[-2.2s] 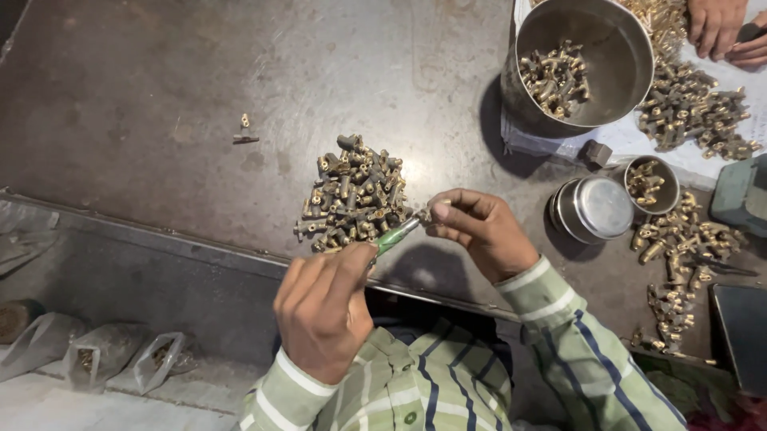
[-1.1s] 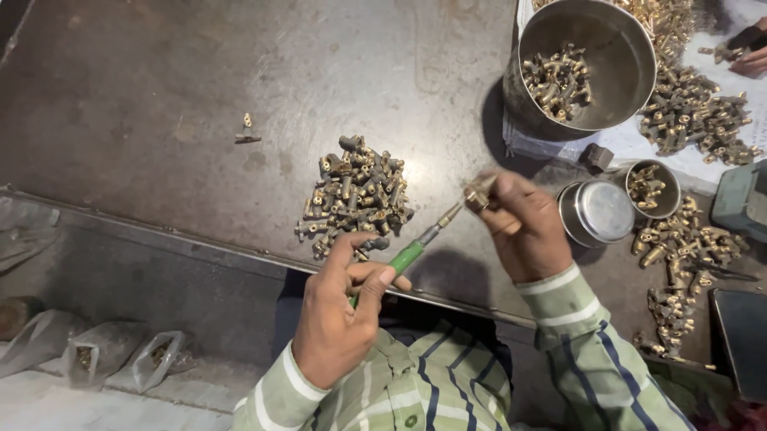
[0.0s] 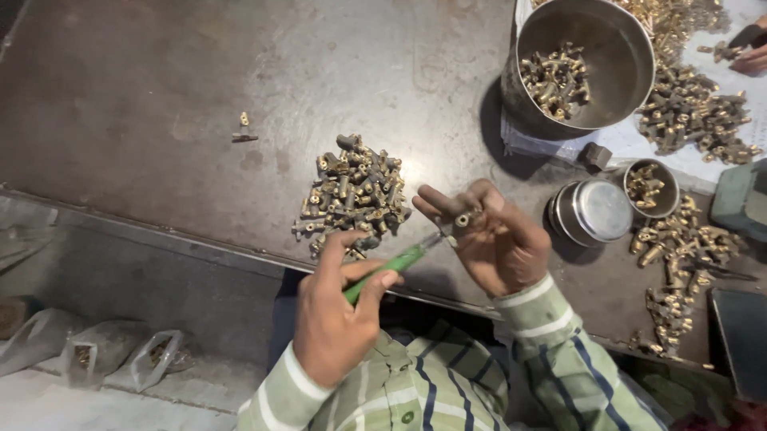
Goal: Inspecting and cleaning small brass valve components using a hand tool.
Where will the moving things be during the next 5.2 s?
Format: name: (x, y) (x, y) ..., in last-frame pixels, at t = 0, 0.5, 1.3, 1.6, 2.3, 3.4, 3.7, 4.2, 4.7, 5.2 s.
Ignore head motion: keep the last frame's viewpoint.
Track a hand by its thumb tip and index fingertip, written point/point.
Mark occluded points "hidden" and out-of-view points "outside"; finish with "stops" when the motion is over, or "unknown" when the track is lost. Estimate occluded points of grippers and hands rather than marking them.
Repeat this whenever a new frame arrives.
green-handled hand tool: (400, 262) (385, 263) (330, 256) (365, 241) (368, 267) (346, 316) (392, 277) (481, 284) (495, 316) (499, 312)
small brass valve body: (461, 221) (447, 227) (591, 72) stops
small brass valve body: hidden hidden (398, 164) (443, 183) (427, 220) (383, 283) (464, 213) hidden hidden hidden
left hand: (383, 271)/(366, 235) (370, 276)/(350, 235) (324, 271)/(303, 242) (359, 256)/(340, 225) (354, 283)/(337, 253) (338, 326)/(318, 299) (376, 290)/(365, 256) (410, 297)/(385, 227) (387, 286)/(419, 224) (389, 276)/(427, 215)
right hand: (495, 199)/(476, 204) (458, 230)/(447, 214) (395, 165)/(400, 159) (449, 178)/(443, 175) (428, 232)/(429, 213) (443, 220)/(438, 219) (456, 210)/(442, 198) (470, 250)/(451, 231) (472, 275)/(448, 249) (479, 272)/(454, 246)

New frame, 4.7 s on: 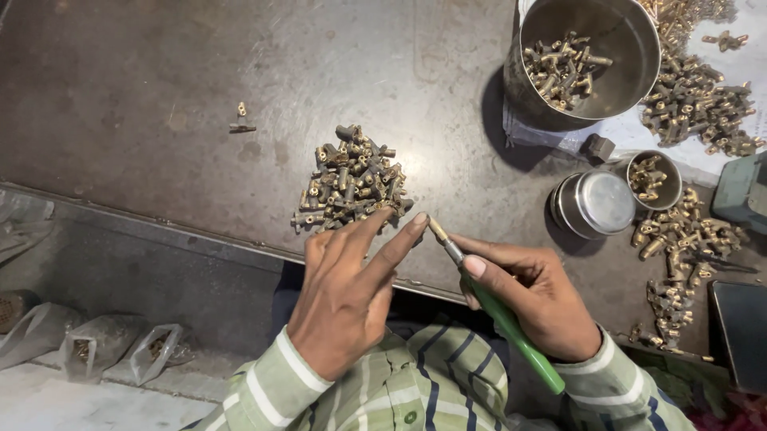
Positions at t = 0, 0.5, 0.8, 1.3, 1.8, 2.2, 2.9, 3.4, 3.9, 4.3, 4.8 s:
green-handled hand tool: (496, 308) (500, 304) (500, 302) (403, 221) (412, 237) (396, 247) (405, 247) (402, 252) (401, 245) (409, 261) (387, 247)
small brass valve body: hidden hidden hidden hidden (465, 205) (455, 215) (461, 206) (456, 210) (458, 207) (477, 205) (465, 188)
left hand: (387, 277)/(420, 213) (390, 267)/(429, 205) (383, 267)/(424, 208) (384, 256)/(360, 214) (375, 267)/(381, 247) (360, 261)/(351, 226) (394, 269)/(383, 227) (388, 264)/(378, 235) (387, 262)/(379, 242) (385, 270)/(384, 241) (373, 265)/(355, 230)
right hand: (473, 266)/(449, 240) (481, 263)/(455, 237) (486, 255)/(451, 240) (433, 203)/(417, 195) (487, 199)/(463, 185) (476, 209)/(463, 193) (479, 201)/(463, 195) (477, 200)/(463, 196) (497, 197)/(461, 184) (484, 213)/(471, 200) (486, 183)/(465, 173)

